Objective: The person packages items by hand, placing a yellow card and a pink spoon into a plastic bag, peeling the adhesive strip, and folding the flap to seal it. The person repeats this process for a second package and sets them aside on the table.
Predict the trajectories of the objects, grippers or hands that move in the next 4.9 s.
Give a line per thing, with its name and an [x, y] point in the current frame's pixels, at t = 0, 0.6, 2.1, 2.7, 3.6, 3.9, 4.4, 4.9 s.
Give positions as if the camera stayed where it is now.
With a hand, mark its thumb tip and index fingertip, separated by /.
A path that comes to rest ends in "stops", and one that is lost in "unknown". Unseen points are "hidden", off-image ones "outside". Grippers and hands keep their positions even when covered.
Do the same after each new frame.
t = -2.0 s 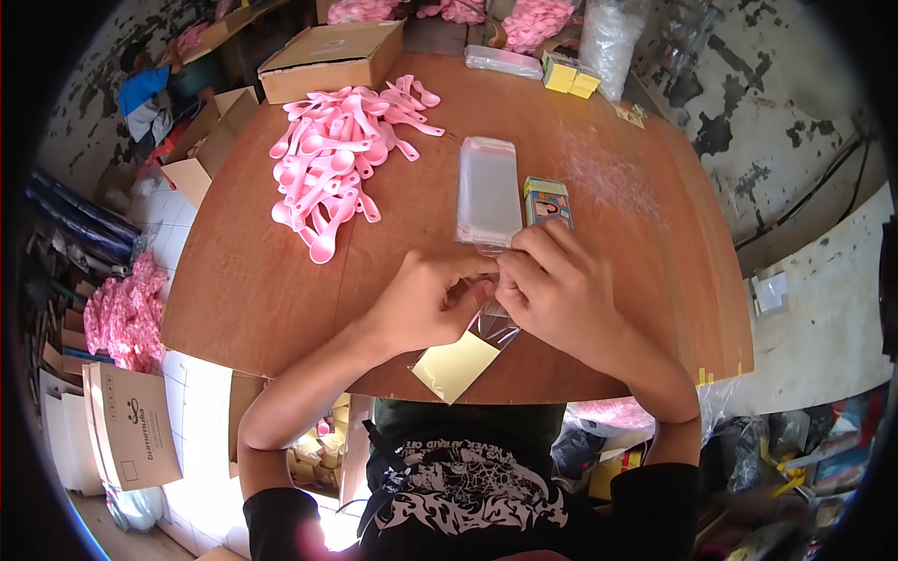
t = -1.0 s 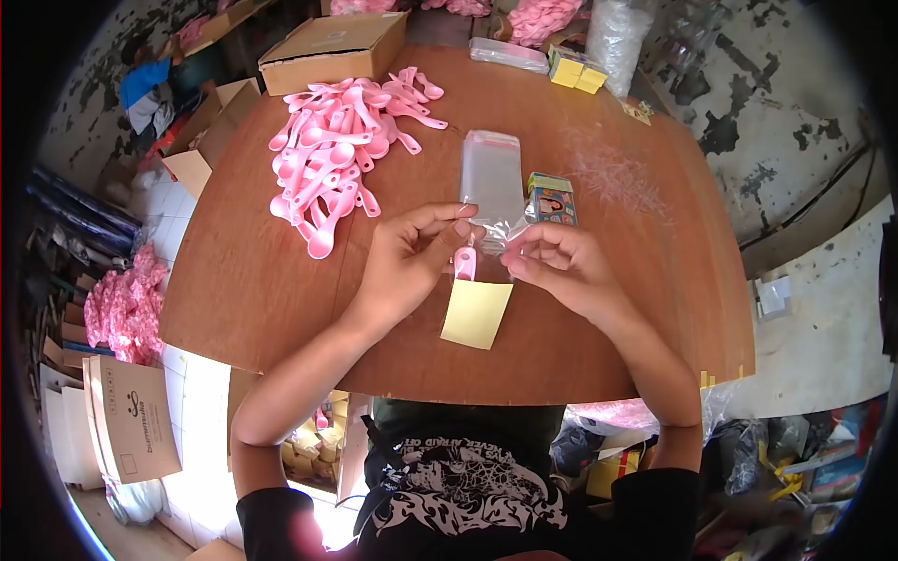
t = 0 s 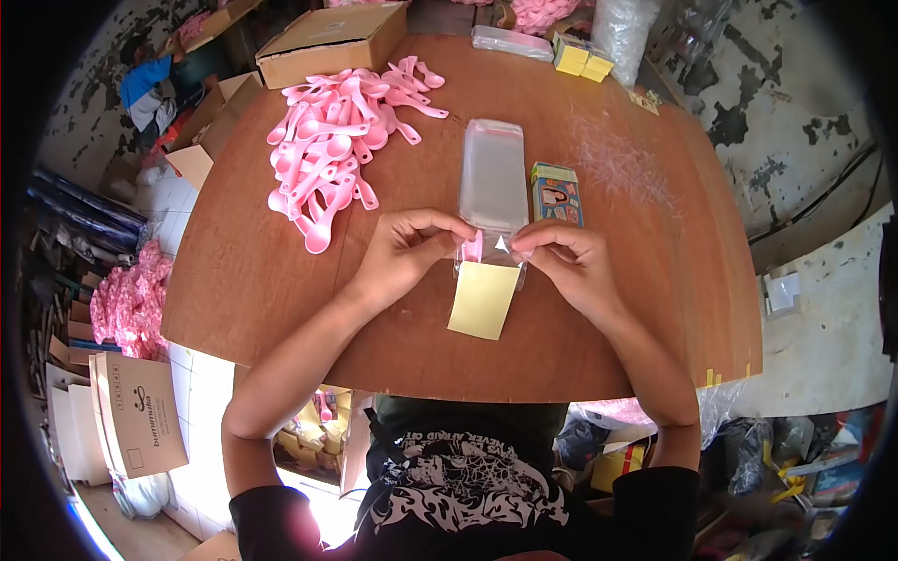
clear plastic bag: hidden hidden [490, 179] [495, 180] [459, 222] [461, 210] [494, 252] [500, 273]
yellow card with printed front: [558, 201] [558, 201] [558, 201] [558, 201] [558, 201] [557, 201] [571, 192] [537, 239]
left hand: [457, 233]/[472, 231] [465, 249]/[471, 236] [387, 483]/[412, 462] [460, 259]/[476, 217] [467, 180]/[474, 178] [463, 187]/[467, 192] [495, 240]/[496, 243] [511, 260]/[512, 255]
right hand: [529, 245]/[516, 243] [525, 255]/[514, 245] [508, 207]/[504, 206] [523, 182]/[519, 180] [577, 221]/[573, 210] [578, 213]/[581, 211] [617, 192]/[609, 181] [581, 214]/[583, 204]

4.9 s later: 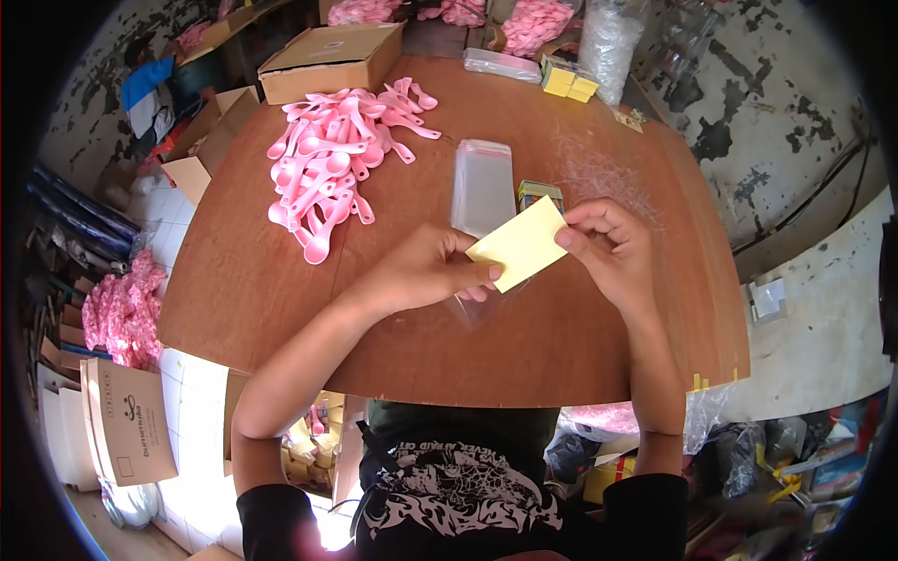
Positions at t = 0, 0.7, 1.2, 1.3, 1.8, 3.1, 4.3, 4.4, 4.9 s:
clear plastic bag: [488, 280] [480, 292] [451, 302] [443, 305] [432, 316] [447, 300] [512, 176] [500, 221] [493, 314]
yellow card with printed front: [521, 244] [481, 292] [436, 318] [417, 333] [406, 342] [423, 324] [508, 197] [495, 248] [475, 351]
pink plastic spoon: [358, 202] [358, 202] [358, 202] [358, 202] [358, 202] [504, 233] [484, 178] [467, 222] [469, 314]
left hand: [498, 268]/[499, 265] [532, 250]/[535, 247] [468, 306]/[479, 263] [444, 325]/[456, 290] [429, 345]/[452, 316] [446, 321]/[463, 283] [428, 240]/[419, 198] [445, 242]/[437, 194] [488, 263]/[499, 255]
right hand: [562, 225]/[564, 216] [533, 275]/[517, 261] [502, 241]/[497, 242] [475, 207]/[474, 209] [372, 202]/[380, 188] [546, 189]/[536, 183] [533, 149]/[532, 126] [524, 176]/[525, 145] [521, 242]/[517, 219]

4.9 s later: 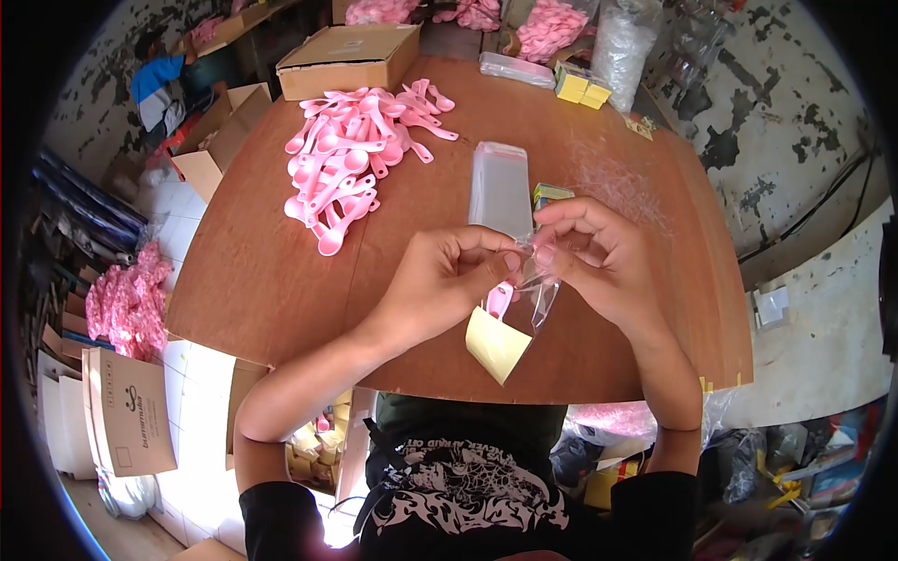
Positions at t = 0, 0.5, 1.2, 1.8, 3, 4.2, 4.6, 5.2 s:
clear plastic bag: [515, 309] [520, 314] [524, 319] [530, 283] [560, 225] [511, 291] stops
yellow card with printed front: [497, 345] [502, 349] [492, 343] [502, 321] [554, 249] [510, 309] stops
pink plastic spoon: [498, 306] [522, 307] [523, 295] [525, 282] [547, 220] [499, 258] stops
left hand: [512, 259]/[521, 253] [528, 257]/[536, 264] [525, 288]/[549, 274] [518, 235]/[529, 230] [517, 261]/[510, 199] [480, 240]/[500, 234] [473, 242]/[494, 247] [473, 247]/[492, 255]
right hand: [544, 240]/[541, 219] [548, 267]/[548, 256] [565, 265]/[575, 268] [670, 178]/[659, 175] [572, 215]/[565, 210] [543, 246]/[535, 242] [545, 252]/[535, 251] [536, 262]/[534, 251]

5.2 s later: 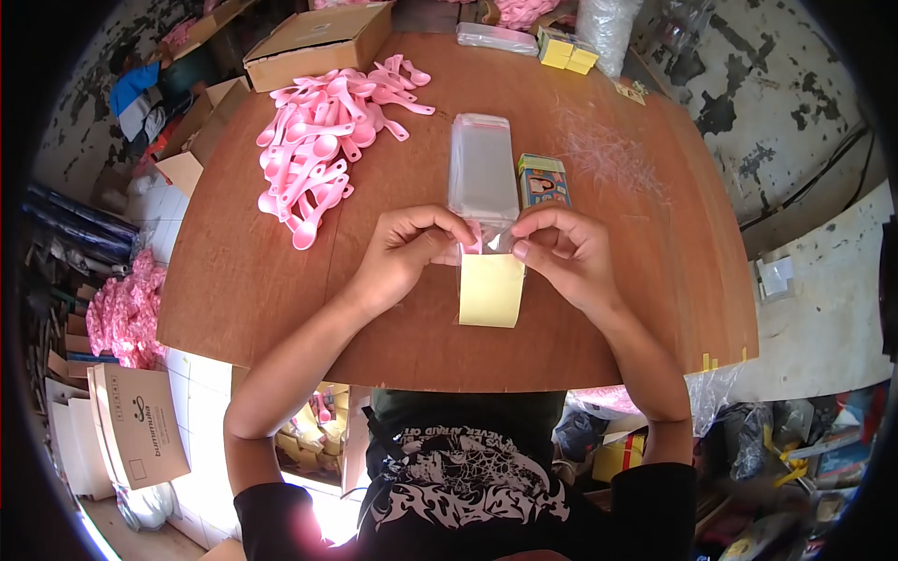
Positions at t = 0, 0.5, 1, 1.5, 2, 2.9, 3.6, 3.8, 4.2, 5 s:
clear plastic bag: [491, 272] [499, 252] [503, 249] [503, 247] [507, 251] hidden hidden hidden hidden hidden
yellow card with printed front: [491, 290] [498, 268] [504, 266] [505, 265] [506, 270] hidden hidden hidden hidden hidden
pink plastic spoon: [473, 247] [482, 223] [488, 219] [488, 216] [490, 214] hidden hidden hidden hidden hidden
clear plastic bag: hidden hidden hidden hidden hidden [481, 170] [485, 304] [478, 239] [451, 230] [474, 269]
yellow card with printed front: [544, 187] [544, 187] [544, 187] [544, 187] [544, 187] [544, 187] [544, 187] [544, 187] [543, 187] [523, 193]
left hand: [447, 230]/[469, 237] [452, 227]/[463, 205] [467, 242]/[485, 220] [467, 228]/[473, 230] [469, 230]/[468, 215] [304, 420]/[300, 404] [466, 292]/[492, 238] [474, 250]/[485, 201] [455, 207]/[454, 175] [482, 249]/[488, 207]
right hand: [519, 243]/[516, 230] [528, 229]/[526, 217] [534, 227]/[531, 216] [536, 226]/[533, 217] [543, 227]/[540, 212] [505, 204]/[503, 195] [503, 304]/[500, 299] [545, 212]/[543, 193] [566, 195]/[564, 179] [571, 170]/[563, 172]

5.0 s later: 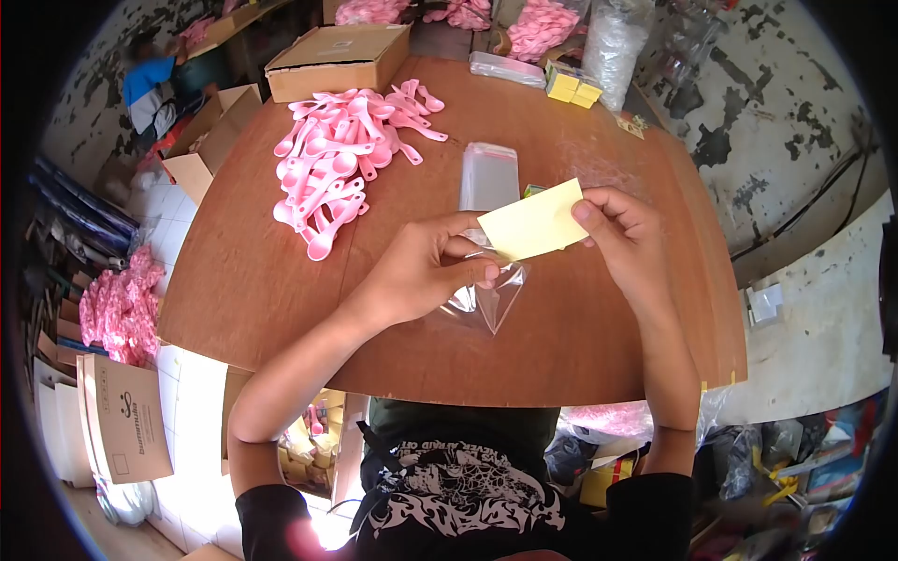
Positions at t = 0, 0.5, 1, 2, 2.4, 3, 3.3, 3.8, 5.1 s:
clear plastic bag: [487, 288] [483, 292] [506, 281] [448, 284] [442, 277] [434, 261] [448, 269] [457, 258] [496, 294]
yellow card with printed front: [535, 222] [535, 240] [515, 278] [422, 306] [416, 298] [413, 284] [427, 288] [436, 287] [473, 328]
pink plastic spoon: [401, 146] [401, 146] [401, 146] [401, 146] [400, 143] [533, 133] [505, 198] [476, 231] [483, 293]
left hand: [496, 270]/[501, 232] [493, 268]/[497, 215] [518, 264]/[521, 214] [451, 293]/[461, 245] [449, 289]/[466, 236] [441, 274]/[450, 230] [451, 280]/[457, 233] [462, 271]/[455, 207] [498, 241]/[508, 242]
right hand: [577, 203]/[569, 204] [576, 213]/[567, 216] [549, 247]/[548, 240] [482, 164]/[483, 170] [408, 150]/[421, 146] [580, 108]/[565, 106] [541, 159]/[528, 163] [496, 200]/[488, 197] [554, 248]/[535, 248]

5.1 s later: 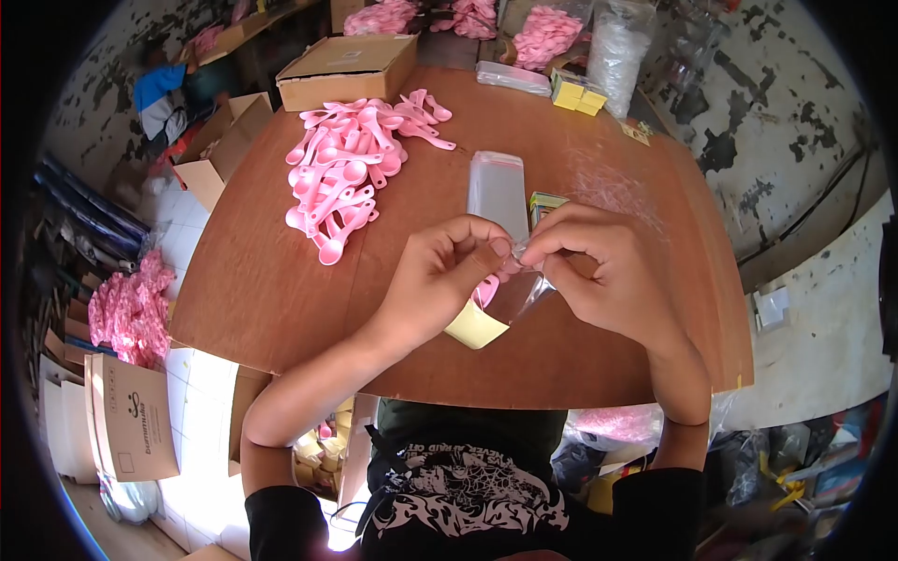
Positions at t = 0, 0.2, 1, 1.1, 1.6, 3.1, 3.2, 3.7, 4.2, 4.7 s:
clear plastic bag: [498, 295] [504, 291] [510, 280] [509, 280] [511, 293] [513, 280] [509, 279] [506, 284] [511, 289] [514, 290]
yellow card with printed front: [476, 325] [487, 317] [498, 312] [498, 311] [502, 316] [506, 312] [502, 311] [504, 303] [510, 305] [512, 305]
pink plastic spoon: [485, 293] [494, 292] [502, 287] [503, 287] [510, 294] [505, 279] [501, 278] [501, 264] stops
left hand: [501, 244]/[510, 245] [501, 239]/[515, 240] [497, 242]/[516, 237] [492, 241]/[514, 237] [517, 264]/[528, 252] [486, 235]/[498, 222] [483, 235]/[495, 223] [497, 245]/[501, 238] [488, 248]/[498, 245] [486, 252]/[494, 251]
right hand: [553, 251]/[535, 250] [562, 254]/[537, 249] [545, 249]/[533, 234] [544, 249]/[533, 237] [546, 267]/[549, 243] [557, 258]/[546, 235] [540, 269]/[532, 252] [540, 255]/[536, 247] [546, 259]/[538, 255] [549, 256]/[540, 255]

